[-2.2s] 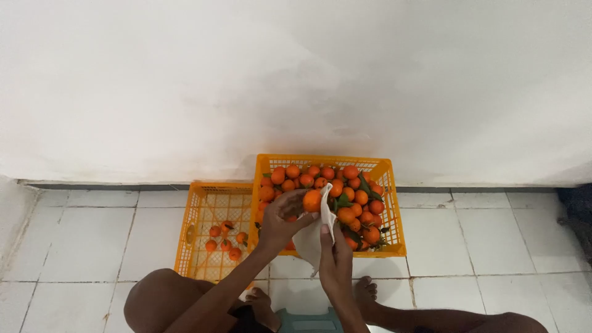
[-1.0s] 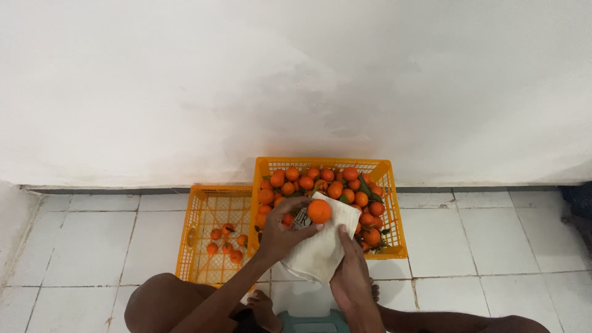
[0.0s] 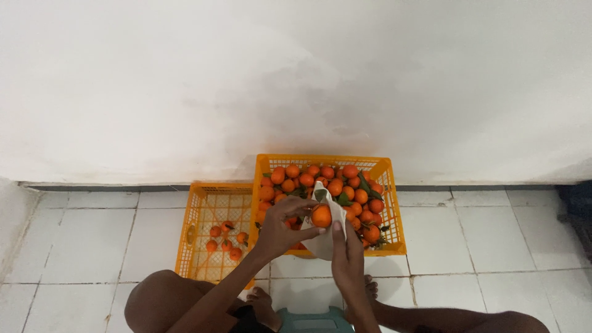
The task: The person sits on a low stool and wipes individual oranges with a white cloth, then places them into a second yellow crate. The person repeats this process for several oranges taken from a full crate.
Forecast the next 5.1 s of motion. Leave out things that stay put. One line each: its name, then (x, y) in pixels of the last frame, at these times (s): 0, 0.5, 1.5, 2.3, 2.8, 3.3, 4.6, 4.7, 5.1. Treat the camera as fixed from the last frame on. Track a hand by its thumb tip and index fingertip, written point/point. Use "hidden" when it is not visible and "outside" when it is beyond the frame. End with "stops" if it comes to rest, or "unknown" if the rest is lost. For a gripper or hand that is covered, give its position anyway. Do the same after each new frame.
orange with a green leaf: (321, 216) (321, 214) (314, 207) (315, 208) (317, 207) (316, 207) (316, 219) (318, 219) (319, 224)
left hand: (323, 230)/(319, 202) (324, 229)/(319, 202) (321, 221)/(308, 198) (320, 222)/(310, 197) (319, 219)/(311, 195) (318, 221)/(311, 196) (313, 233)/(315, 205) (314, 231)/(317, 207) (316, 238)/(320, 212)
right hand: (336, 223)/(332, 207) (337, 222)/(334, 206) (327, 234)/(324, 214) (330, 225)/(327, 206) (332, 229)/(329, 212) stops

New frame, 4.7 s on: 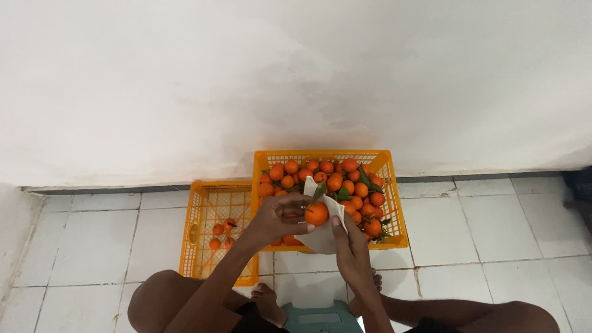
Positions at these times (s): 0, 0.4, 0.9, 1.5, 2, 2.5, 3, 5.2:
white cloth with printed lettering: (323, 227) (326, 223) (324, 226) (320, 230) (319, 233) (324, 232) (334, 218) hidden
orange with a green leaf: (316, 214) (317, 219) (319, 218) (314, 200) (318, 203) (325, 217) (325, 213) (238, 218)
left hand: (312, 227)/(315, 202) (315, 233)/(318, 207) (318, 230)/(319, 205) (314, 214)/(310, 188) (316, 216)/(312, 192) (323, 232)/(323, 206) (323, 226)/(322, 201) (232, 220)/(224, 213)
right hand: (334, 219)/(326, 204) (333, 223)/(327, 202) (334, 222)/(328, 201) (338, 220)/(340, 203) (343, 217)/(338, 207) (344, 216)/(343, 202) (340, 220)/(338, 202) unknown

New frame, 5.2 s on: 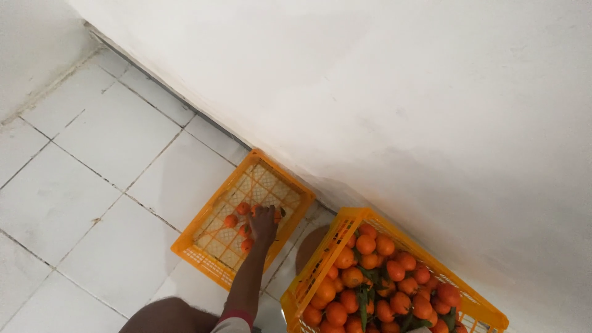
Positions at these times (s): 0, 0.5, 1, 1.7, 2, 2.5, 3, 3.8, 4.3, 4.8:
orange with a green leaf: (276, 216) (285, 236) stops
left hand: (275, 225)/(271, 212) (283, 237)/(287, 214) (329, 227)/(328, 204) outside outside outside outside outside outside outside

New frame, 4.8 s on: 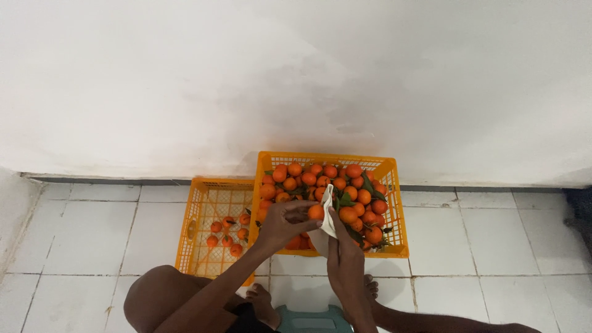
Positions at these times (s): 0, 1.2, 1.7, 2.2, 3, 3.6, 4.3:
white cloth with printed lettering: (326, 220) (319, 233) (317, 240) (314, 240) (319, 239) (324, 234) (322, 231)
left hand: (320, 222)/(319, 203) (319, 218)/(315, 201) (323, 233)/(322, 208) (322, 233)/(322, 210) (324, 226)/(317, 203) (321, 224)/(318, 203) (316, 220)/(313, 199)
right hand: (333, 236)/(332, 209) (330, 231)/(322, 218) (337, 228)/(336, 218) (333, 230)/(331, 220) (332, 237)/(322, 228) (330, 237)/(326, 231) (329, 235)/(324, 244)

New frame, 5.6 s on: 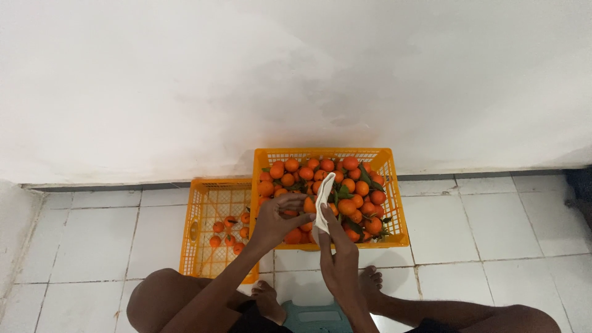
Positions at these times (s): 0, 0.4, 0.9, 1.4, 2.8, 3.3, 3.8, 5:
white cloth with printed lettering: (323, 208) (319, 229) (318, 231) (311, 224) (326, 205) (322, 207) (321, 213) (313, 232)
orange with a small leaf: (310, 205) (320, 214) (321, 218) (315, 205) (314, 207) (317, 211) stops
left hand: (315, 217)/(311, 197) (320, 227)/(318, 205) (320, 231)/(317, 208) (318, 220)/(309, 196) (317, 219)/(312, 201) (317, 223)/(315, 202) (317, 227)/(315, 205) (313, 227)/(313, 205)
right hand: (325, 231)/(324, 205) (335, 219)/(326, 205) (338, 219)/(329, 208) (346, 221)/(331, 204) (325, 229)/(333, 205) (329, 224)/(330, 203) (330, 220)/(327, 200) (327, 222)/(316, 216)

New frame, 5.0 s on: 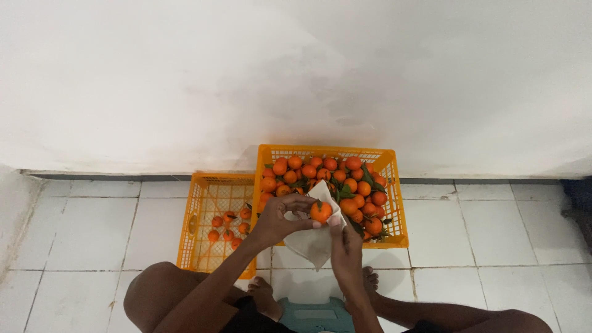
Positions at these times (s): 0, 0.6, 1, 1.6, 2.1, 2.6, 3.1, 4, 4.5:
white cloth with printed lettering: (317, 229) (319, 227) (322, 222) (322, 221) (324, 214) (325, 214) (325, 211) (320, 217) (319, 227)
orange with a small leaf: (321, 211) (320, 211) (318, 208) (317, 211) (313, 201) (313, 203) (314, 206) (317, 205) (326, 211)
right hand: (331, 220)/(320, 214) (335, 223)/(332, 205) (333, 225)/(323, 219) (333, 226)/(329, 207) (328, 230)/(329, 204) (329, 227)/(329, 202) (331, 226)/(329, 201) (326, 226)/(319, 218) (339, 218)/(332, 209)

